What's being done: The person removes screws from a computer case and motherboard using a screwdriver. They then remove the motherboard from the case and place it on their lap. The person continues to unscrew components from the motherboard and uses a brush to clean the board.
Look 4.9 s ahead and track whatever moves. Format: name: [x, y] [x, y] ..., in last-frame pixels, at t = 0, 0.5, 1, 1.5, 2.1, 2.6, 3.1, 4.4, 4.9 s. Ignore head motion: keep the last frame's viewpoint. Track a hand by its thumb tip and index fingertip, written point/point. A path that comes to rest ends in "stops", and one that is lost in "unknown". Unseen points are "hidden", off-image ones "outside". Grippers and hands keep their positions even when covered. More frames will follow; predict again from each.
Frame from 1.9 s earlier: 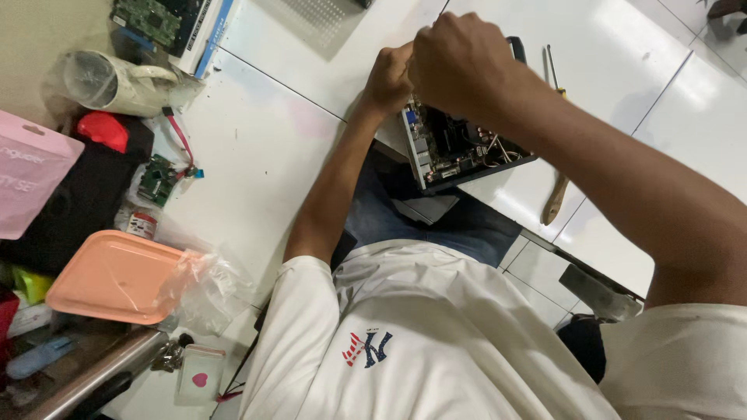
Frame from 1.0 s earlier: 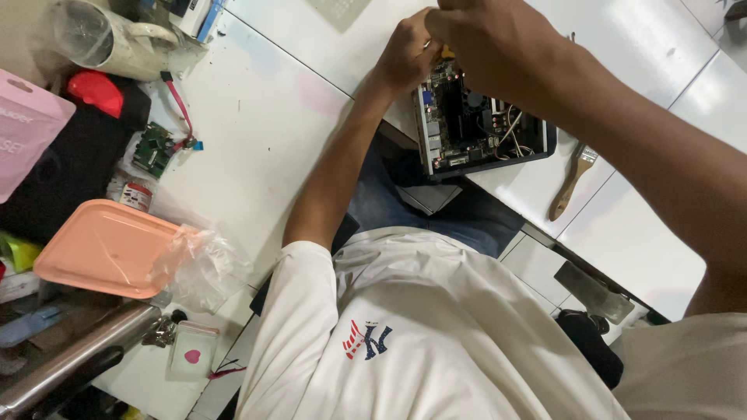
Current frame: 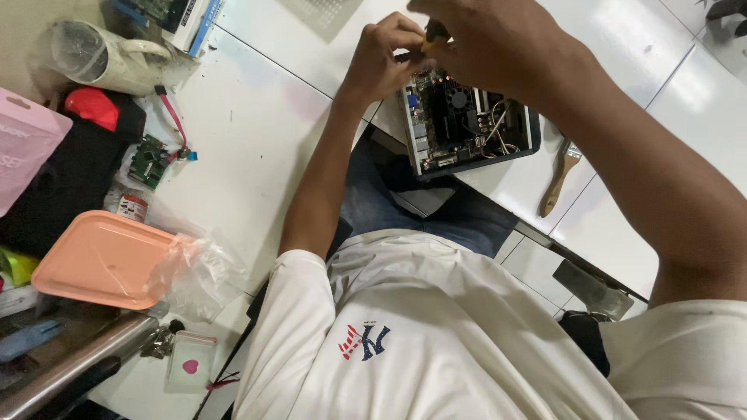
large yellow and black screwdriver: [431, 40] [426, 50] [430, 43] [380, 7] outside outside outside [606, 79] [622, 137]
small black computer case: [472, 114] [472, 114] [472, 114] [472, 114] [472, 114] [472, 114] [472, 114] [472, 114] [459, 103]
left hand: [438, 64]/[436, 49] [440, 58]/[419, 59] [450, 60]/[426, 56] [393, 15]/[401, 17] outside [319, 9]/[335, 18] [329, 23]/[342, 20] [532, 108]/[557, 70] [488, 116]/[510, 98]
right hand: [435, 38]/[432, 19] [435, 40]/[423, 53] [437, 30]/[437, 30] [430, 71]/[428, 62] [477, 16]/[469, 14] outside [549, 57]/[548, 47] [577, 73]/[607, 65] [605, 127]/[626, 128]

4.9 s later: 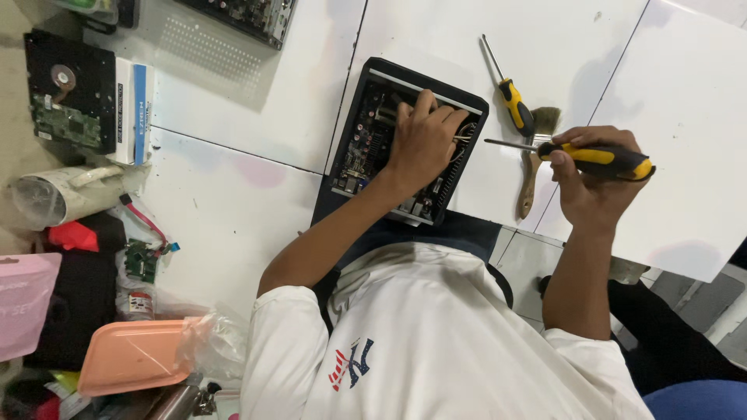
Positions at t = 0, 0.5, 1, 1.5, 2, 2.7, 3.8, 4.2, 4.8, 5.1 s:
large yellow and black screwdriver: [578, 156] [579, 165] [538, 165] [532, 157] [542, 164] [498, 216] [388, 118] [389, 104] [384, 92] [385, 93]
small black computer case: [409, 142] [410, 141] [410, 141] [411, 141] [411, 141] [417, 151] [423, 163] stops
left hand: [447, 135]/[464, 114] [444, 123]/[475, 124] [441, 154]/[442, 169] [442, 161]/[450, 170] [434, 177]/[448, 171] [364, 168]/[334, 129] [360, 110]/[365, 93] [362, 107]/[371, 86] [361, 105]/[373, 104] [360, 106]/[372, 104]
right hand: [557, 149]/[581, 144] [559, 156]/[584, 154] [507, 166]/[526, 156] [500, 160]/[522, 148] [514, 160]/[535, 151] [464, 218]/[497, 198] [372, 121]/[388, 100] [366, 125]/[380, 98] [358, 122]/[371, 101] [357, 129]/[373, 101]

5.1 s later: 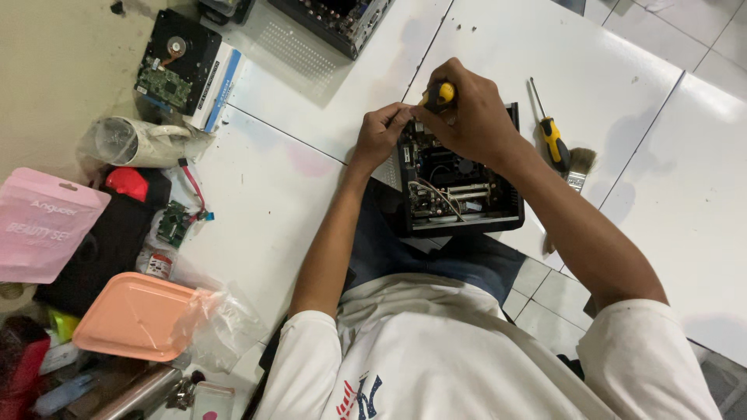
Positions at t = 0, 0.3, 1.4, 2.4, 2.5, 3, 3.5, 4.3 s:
large yellow and black screwdriver: [439, 96] [420, 107] [416, 106] [409, 96] [403, 103] [398, 103] [398, 95] [418, 99]
left hand: [411, 110]/[421, 113] [411, 110]/[419, 118] [428, 116]/[419, 108] [422, 120]/[403, 117] [422, 120]/[402, 116] [412, 118]/[407, 119] [414, 119]/[379, 125] [426, 118]/[423, 110]
right hand: [412, 113]/[432, 88] [409, 118]/[419, 102] [414, 88]/[436, 83] [381, 116]/[407, 76] [406, 89]/[425, 98] [405, 104]/[400, 111] [379, 111]/[415, 106] [428, 87]/[415, 88]

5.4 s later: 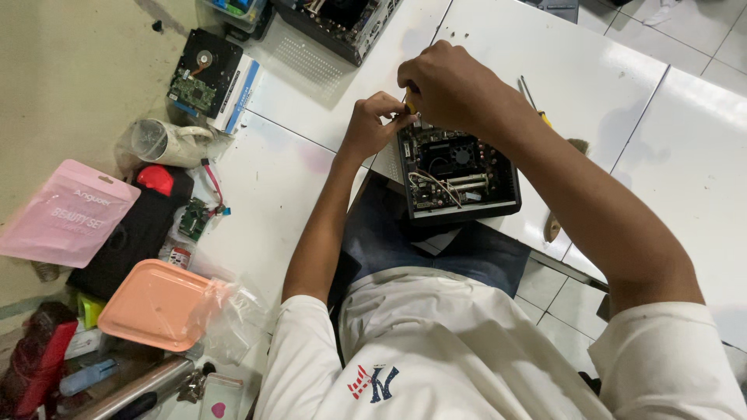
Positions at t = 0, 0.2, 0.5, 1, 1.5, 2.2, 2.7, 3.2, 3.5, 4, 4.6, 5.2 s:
large yellow and black screwdriver: [411, 102] [412, 97] [413, 94] [414, 100] [424, 72] [440, 32] [341, 91] [399, 85] [399, 86] [403, 88] [401, 90] [351, 125]
small black computer case: [459, 163] [459, 163] [459, 163] [459, 163] [459, 163] [459, 163] [459, 163] [451, 158] [450, 159] [450, 163] [444, 170] [441, 179]
motherboard with black fan: [452, 160] [452, 160] [452, 160] [452, 160] [452, 160] [452, 160] [452, 160] [448, 157] [449, 157] [453, 149] [504, 99] [501, 103]
left hand: [416, 120]/[411, 114] [417, 117]/[414, 108] [418, 113]/[414, 109] [418, 117]/[416, 108] [422, 102]/[419, 97] [442, 63]/[440, 57] [348, 116]/[358, 110] [414, 118]/[402, 114] [415, 113]/[403, 115] [402, 114]/[396, 125] [400, 116]/[398, 125] [340, 149]/[338, 140]
right hand: [417, 87]/[419, 96] [419, 86]/[414, 87] [422, 83]/[414, 84] [422, 86]/[420, 91] [418, 66]/[422, 16] [434, 86]/[431, 91] [463, 71]/[460, 58] [451, 183]/[437, 137] [447, 183]/[438, 148] [454, 177]/[450, 153] [478, 112]/[497, 124] [489, 129]/[503, 126]

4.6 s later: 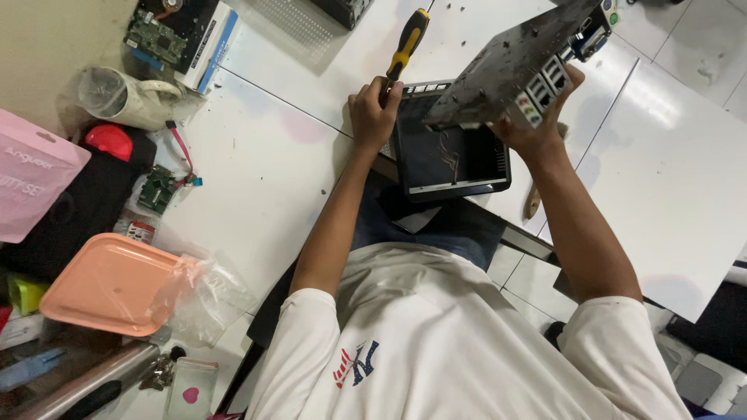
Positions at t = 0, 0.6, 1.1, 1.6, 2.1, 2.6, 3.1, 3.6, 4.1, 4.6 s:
large yellow and black screwdriver: [402, 56] [345, 91] [344, 116] stops
motherboard with black fan: [523, 68] [524, 68] [468, 71] [453, 81] [445, 90] [452, 94] [486, 92] [477, 83] [489, 96] [496, 86]
left hand: [400, 84]/[395, 94] [331, 115]/[330, 107] [417, 133]/[397, 67] [437, 135]/[443, 46] [441, 137]/[435, 52] [452, 140]/[436, 51] [470, 154]/[479, 46] [467, 139]/[476, 44] [468, 129]/[492, 89] [472, 94]/[446, 88]
right hand: [488, 82]/[509, 95] [504, 99]/[516, 97] [466, 86]/[469, 81] [452, 108]/[463, 75] [442, 124]/[454, 91] [445, 132]/[475, 83] [443, 166]/[442, 161] [441, 155]/[436, 156] [443, 146]/[438, 154] [461, 142]/[460, 157]

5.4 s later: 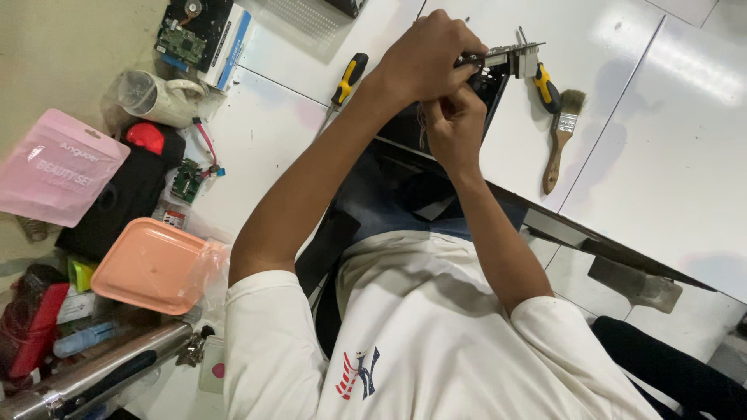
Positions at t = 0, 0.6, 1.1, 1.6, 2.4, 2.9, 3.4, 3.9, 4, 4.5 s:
small black computer case: [438, 111] [438, 111] [438, 111] [440, 109] [582, 58] [662, 132] [639, 119] stops
motherboard with black fan: [490, 61] [456, 47] [423, 35] [317, 44] [344, 108] [409, 115] [407, 108] stops
right hand: [426, 88]/[436, 114] [453, 121]/[442, 132] [412, 98]/[427, 62] [464, 112]/[486, 72] [635, 92]/[671, 31] [699, 178]/[739, 147] [468, 51]/[508, 1] outside outside outside

